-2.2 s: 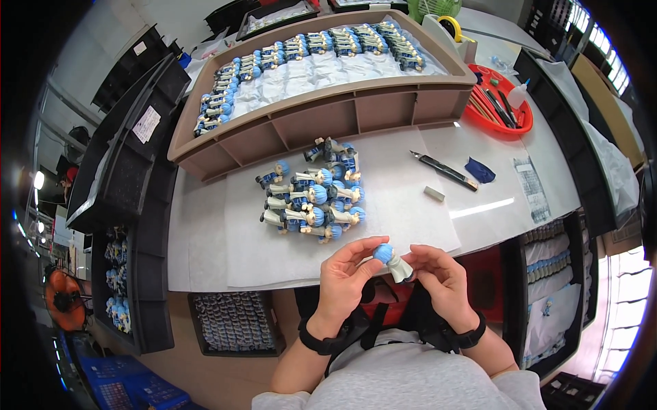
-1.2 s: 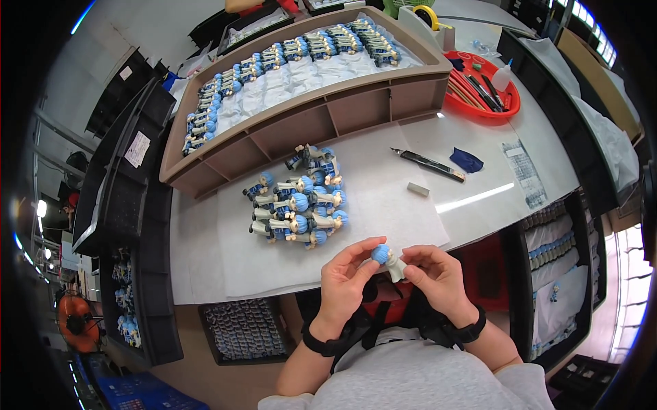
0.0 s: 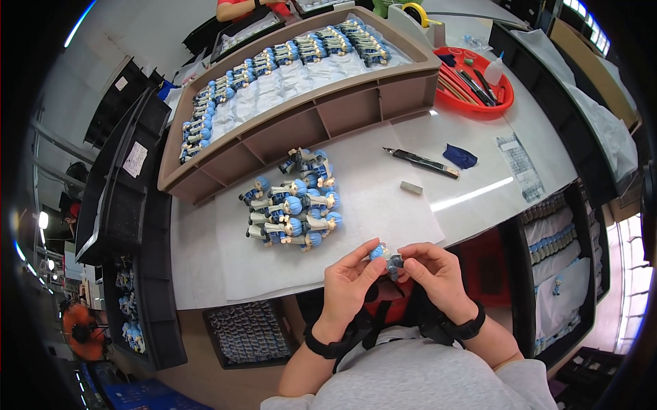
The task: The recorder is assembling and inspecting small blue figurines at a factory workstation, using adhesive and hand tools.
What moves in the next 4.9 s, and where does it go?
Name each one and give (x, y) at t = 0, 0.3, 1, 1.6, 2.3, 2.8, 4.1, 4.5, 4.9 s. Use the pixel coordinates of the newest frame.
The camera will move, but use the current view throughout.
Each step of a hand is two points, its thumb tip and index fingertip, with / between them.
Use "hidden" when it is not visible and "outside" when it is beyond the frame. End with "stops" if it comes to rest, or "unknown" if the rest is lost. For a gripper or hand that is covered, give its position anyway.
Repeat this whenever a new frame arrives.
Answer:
left hand: (383, 263)/(378, 239) (379, 261)/(376, 240) (377, 263)/(371, 244) (374, 256)/(366, 249) (374, 255)/(364, 248) (370, 255)/(363, 248) (376, 258)/(376, 246) (382, 262)/(377, 245) (377, 260)/(368, 248)
right hand: (407, 264)/(400, 253) (405, 265)/(397, 254) (404, 261)/(394, 254) (403, 256)/(391, 254) (401, 256)/(390, 252) (395, 267)/(390, 249) (387, 292)/(391, 248) (389, 290)/(396, 238) (388, 288)/(394, 239)

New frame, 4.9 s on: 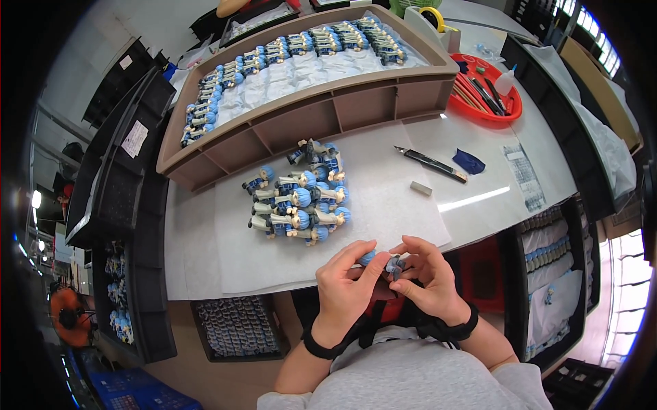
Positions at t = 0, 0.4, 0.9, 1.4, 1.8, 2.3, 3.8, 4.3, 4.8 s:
blue-haired figurine in white coat: (383, 262) (366, 255) (357, 253) (357, 250) (352, 257) (350, 256) (366, 251) stops
small glue bottle with blue nozzle: (505, 82) (505, 82) (505, 82) (505, 82) (504, 87) (512, 77) (420, 228) (419, 227) (413, 226)
left hand: (384, 258)/(375, 246) (370, 249)/(357, 243) (356, 247)/(345, 247) (354, 246)/(344, 246) (349, 253)/(339, 254) (349, 250)/(338, 248) (371, 243)/(360, 241) stops
right hand: (393, 287)/(403, 238) (407, 275)/(413, 238) (500, 181)/(503, 160) (507, 96)/(522, 90) (496, 92)/(507, 83) (511, 82)/(508, 74) (423, 231)/(428, 216) (421, 233)/(427, 214) (418, 236)/(424, 214)

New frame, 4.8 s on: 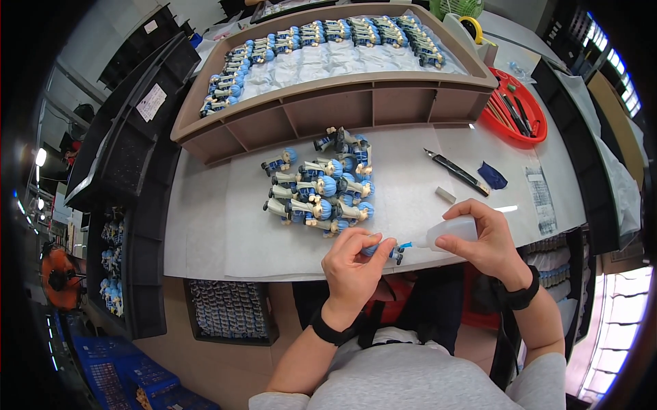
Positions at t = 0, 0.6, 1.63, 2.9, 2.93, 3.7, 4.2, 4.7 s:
blue-haired figurine in white coat: (384, 251) (383, 249) (386, 248) (383, 255) (383, 255) (399, 239) (400, 226) (401, 227)
small glue bottle with blue nozzle: (448, 233) (453, 232) (528, 221) (540, 104) (540, 104) (551, 115) hidden hidden
left hand: (391, 242)/(380, 239) (391, 241)/(378, 237) (388, 257)/(390, 238) (381, 262)/(388, 250) (380, 262)/(388, 249) (401, 246)/(400, 230) (397, 234)/(396, 222) (400, 235)/(399, 225)
right hand: (440, 243)/(448, 221) (450, 234)/(453, 218) (538, 218)/(515, 210) (532, 106)/(540, 107) (532, 107)/(540, 108) (482, 202)/(482, 186) (409, 232)/(406, 214) (411, 230)/(408, 216)

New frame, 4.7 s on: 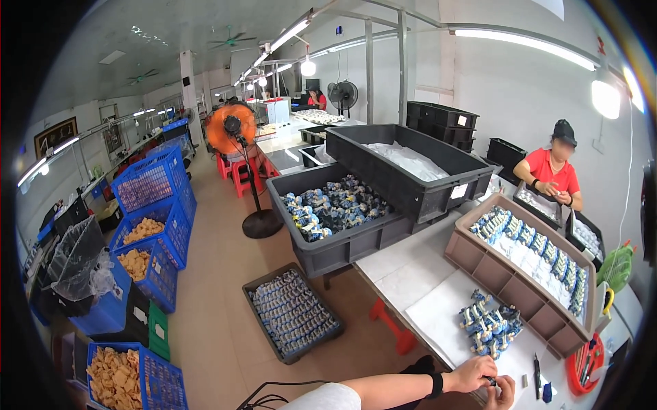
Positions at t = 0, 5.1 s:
blue-haired figurine in white coat: (491, 381) (464, 348)
left hand: (486, 385)/(492, 378) (463, 352)/(469, 344)

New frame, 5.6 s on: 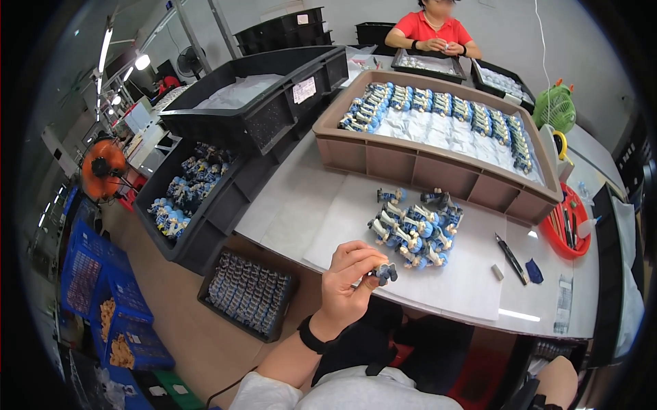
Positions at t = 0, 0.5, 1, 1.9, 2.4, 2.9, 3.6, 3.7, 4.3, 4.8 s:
blue-haired figurine in white coat: (382, 273) (418, 308) (450, 335) outside hidden hidden hidden hidden hidden hidden
blue-haired figurine in white coat: (432, 254) (432, 254) (432, 254) (432, 254) (432, 254) (432, 254) (439, 255) (459, 256) (471, 283) (474, 283)
blue-haired figurine in blue outfit: hidden hidden hidden hidden hidden hidden (417, 250) (417, 250) (422, 251) (434, 256)
left hand: (384, 274)/(385, 260) (421, 313)/(434, 300) (454, 341)/(460, 337) (457, 336)/(470, 332) (448, 344)/(463, 337) (437, 300)/(448, 291) (399, 287)/(405, 279) (403, 288)/(409, 280) (421, 274)/(419, 245) (427, 288)/(444, 278)

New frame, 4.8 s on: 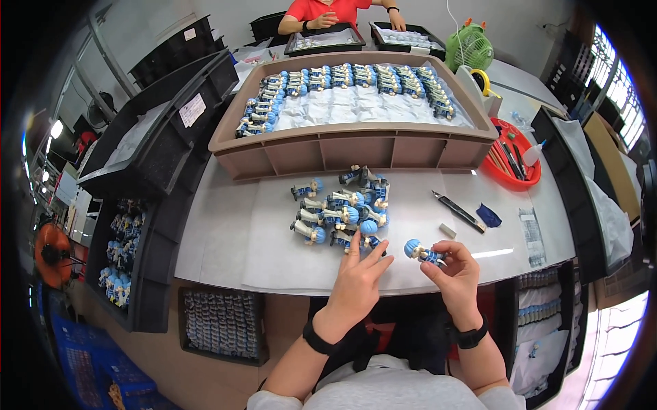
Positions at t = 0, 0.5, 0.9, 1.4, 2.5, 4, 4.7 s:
blue-haired figurine in white coat: (425, 253) (383, 275) (370, 277) (610, 137) hidden hidden hidden
left hand: (377, 273)/(391, 257) (366, 263)/(372, 251) (355, 262)/(364, 250) (373, 279)/(377, 299) (470, 331)/(507, 301) (457, 330)/(494, 332) (458, 337)/(498, 341)
right hand: (424, 266)/(434, 247) (382, 292)/(397, 272) (397, 274)/(375, 276) (608, 159)/(610, 145) (501, 377)/(491, 380) (486, 364)/(490, 362) (590, 388)/(580, 395)

